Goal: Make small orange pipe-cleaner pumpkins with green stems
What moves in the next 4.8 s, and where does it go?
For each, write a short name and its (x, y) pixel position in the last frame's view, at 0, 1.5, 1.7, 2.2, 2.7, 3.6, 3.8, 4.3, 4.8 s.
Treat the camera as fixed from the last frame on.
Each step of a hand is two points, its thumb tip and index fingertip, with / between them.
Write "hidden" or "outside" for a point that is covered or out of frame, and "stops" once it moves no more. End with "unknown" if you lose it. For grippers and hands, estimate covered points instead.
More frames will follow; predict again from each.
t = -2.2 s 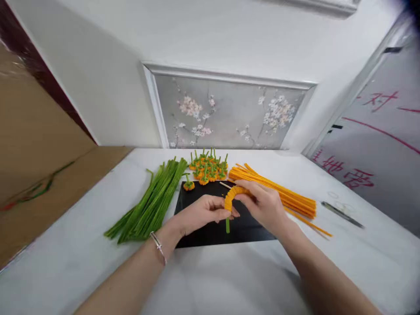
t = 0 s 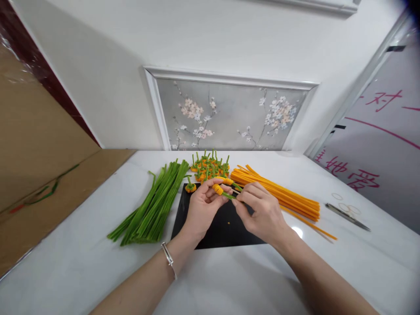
orange pipe-cleaner coil on a green stem: (220, 187) (225, 197) (229, 197) (227, 206) (226, 208) (226, 209) (226, 209) (226, 210) (226, 213)
left hand: (230, 195)/(223, 183) (216, 190)/(226, 187) (223, 197)/(231, 198) (224, 212)/(230, 199) (221, 211)/(224, 210) (221, 211)/(229, 208) (222, 212)/(227, 206) (220, 213)/(220, 213) (222, 214)/(222, 213)
right hand: (236, 200)/(237, 208) (242, 201)/(246, 211) (243, 195)/(245, 205) (243, 204)/(246, 210) (239, 207)/(242, 214) (236, 202)/(233, 210) (237, 203)/(237, 207) (237, 207)/(238, 210) (233, 213)/(236, 213)

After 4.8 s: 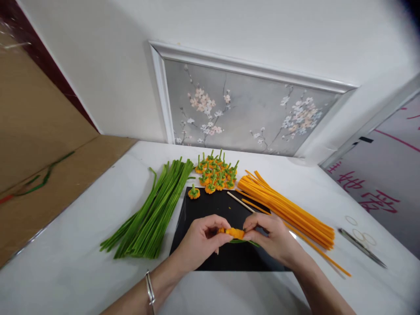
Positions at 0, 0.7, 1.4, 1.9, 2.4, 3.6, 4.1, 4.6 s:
orange pipe-cleaner coil on a green stem: (235, 234) (235, 231) (234, 228) (232, 223) (237, 235) (238, 243) (229, 234) (232, 238)
left hand: (231, 236)/(231, 233) (229, 231)/(229, 228) (229, 230)/(231, 224) (228, 235)/(238, 213) (223, 212)/(230, 215) (239, 229)/(234, 240) (234, 226)/(231, 233) (228, 214)/(232, 235)
right hand: (243, 234)/(246, 235) (247, 231)/(243, 239) (245, 225)/(241, 225) (241, 230)/(228, 228) (248, 225)/(242, 230) (239, 225)/(230, 226) (255, 214)/(247, 216) (240, 224)/(231, 222)

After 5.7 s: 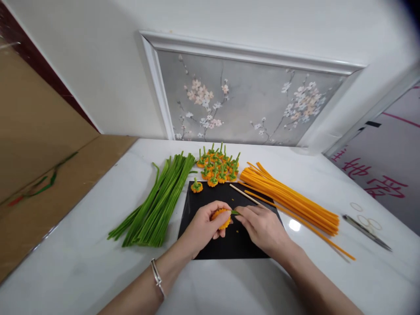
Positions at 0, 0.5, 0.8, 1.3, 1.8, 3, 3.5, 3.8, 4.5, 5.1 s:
orange pipe-cleaner coil on a green stem: (223, 218) (222, 213) (222, 210) (227, 212) (228, 208) (230, 211) (233, 212) stops
left hand: (233, 211)/(232, 213) (228, 207)/(229, 209) (224, 203)/(226, 203) (232, 221)/(233, 200) (232, 215)/(231, 196) (229, 213)/(232, 199) (226, 208)/(229, 197) (225, 206)/(229, 201) (226, 209)/(231, 203) (234, 219)/(235, 208)
right hand: (239, 215)/(235, 213) (248, 211)/(243, 214) (253, 208)/(248, 210) (238, 214)/(228, 207) (237, 212)/(232, 204) (240, 213)/(235, 212) (249, 209)/(241, 210) (250, 209)/(242, 210) (244, 213)/(239, 208) (245, 215)/(237, 209)

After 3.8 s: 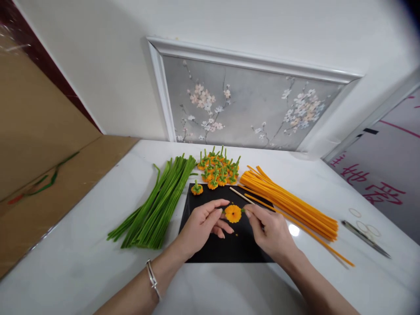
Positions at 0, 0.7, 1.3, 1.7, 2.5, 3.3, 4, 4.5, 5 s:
orange pipe-cleaner coil on a green stem: (233, 214) (234, 213) (235, 215) (232, 220) (230, 222) (226, 221) (229, 216) (233, 224) (228, 221)
left hand: (225, 208)/(230, 203) (226, 212)/(231, 206) (234, 222)/(235, 211) (233, 226)/(231, 206) (238, 224)/(241, 214) (227, 211)/(229, 208) (226, 213)/(233, 208) (240, 221)/(244, 215) (239, 227)/(240, 218)
right hand: (250, 212)/(242, 213) (244, 216)/(239, 211) (245, 218)/(237, 212) (240, 221)/(232, 216) (239, 219)/(238, 223) (226, 226)/(218, 225) (236, 222)/(227, 225) (242, 217)/(232, 221) (234, 219)/(227, 216)

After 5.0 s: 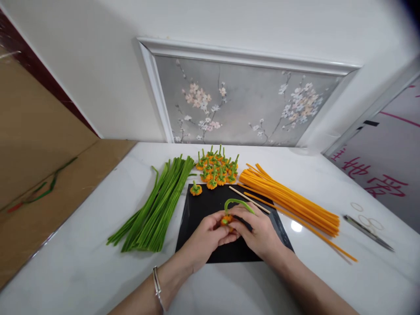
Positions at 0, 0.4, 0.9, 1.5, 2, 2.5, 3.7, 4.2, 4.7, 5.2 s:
orange pipe-cleaner coil on a green stem: (227, 221) (230, 225) (233, 222) (231, 230) (227, 231) (232, 232) (227, 228) (229, 222) (227, 223) (233, 231)
left hand: (238, 227)/(240, 217) (234, 232)/(239, 211) (238, 226)/(235, 216) (241, 232)/(241, 231) (233, 243)/(237, 246) (238, 228)/(241, 234) (229, 221)/(240, 219) (228, 214)/(231, 203) (231, 223)/(231, 215) (233, 234)/(243, 236)
right hand: (234, 219)/(226, 216) (233, 222)/(227, 227) (237, 215)/(234, 222) (234, 221)/(230, 229) (231, 226)/(227, 233) (235, 220)/(230, 224) (235, 221)/(229, 222) (241, 222)/(231, 228) (240, 227)/(226, 223) (233, 224)/(234, 229)

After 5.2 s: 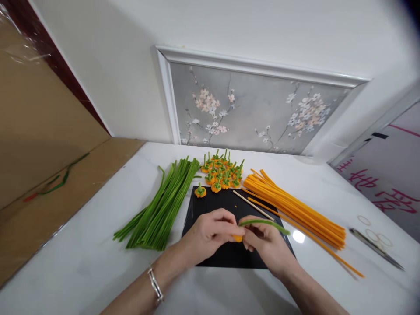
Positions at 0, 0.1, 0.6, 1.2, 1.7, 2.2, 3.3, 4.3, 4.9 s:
orange pipe-cleaner coil on a green stem: (238, 234) (236, 232) (237, 233) (236, 249) (228, 219) (232, 228) (237, 221) (242, 229) (244, 229)
left hand: (238, 236)/(248, 239) (240, 244)/(248, 247) (245, 244)/(237, 230) (228, 242)/(242, 254) (236, 223)/(230, 221) (234, 216)/(232, 219) (238, 224)/(235, 212) (246, 234)/(243, 223) (240, 225)/(237, 220)
right hand: (238, 227)/(239, 233) (237, 230)/(240, 237) (244, 227)/(241, 236) (237, 244)/(242, 252) (248, 223)/(250, 217) (242, 229)/(238, 226) (245, 228)/(241, 219) (244, 223)/(243, 226) (247, 220)/(244, 223)

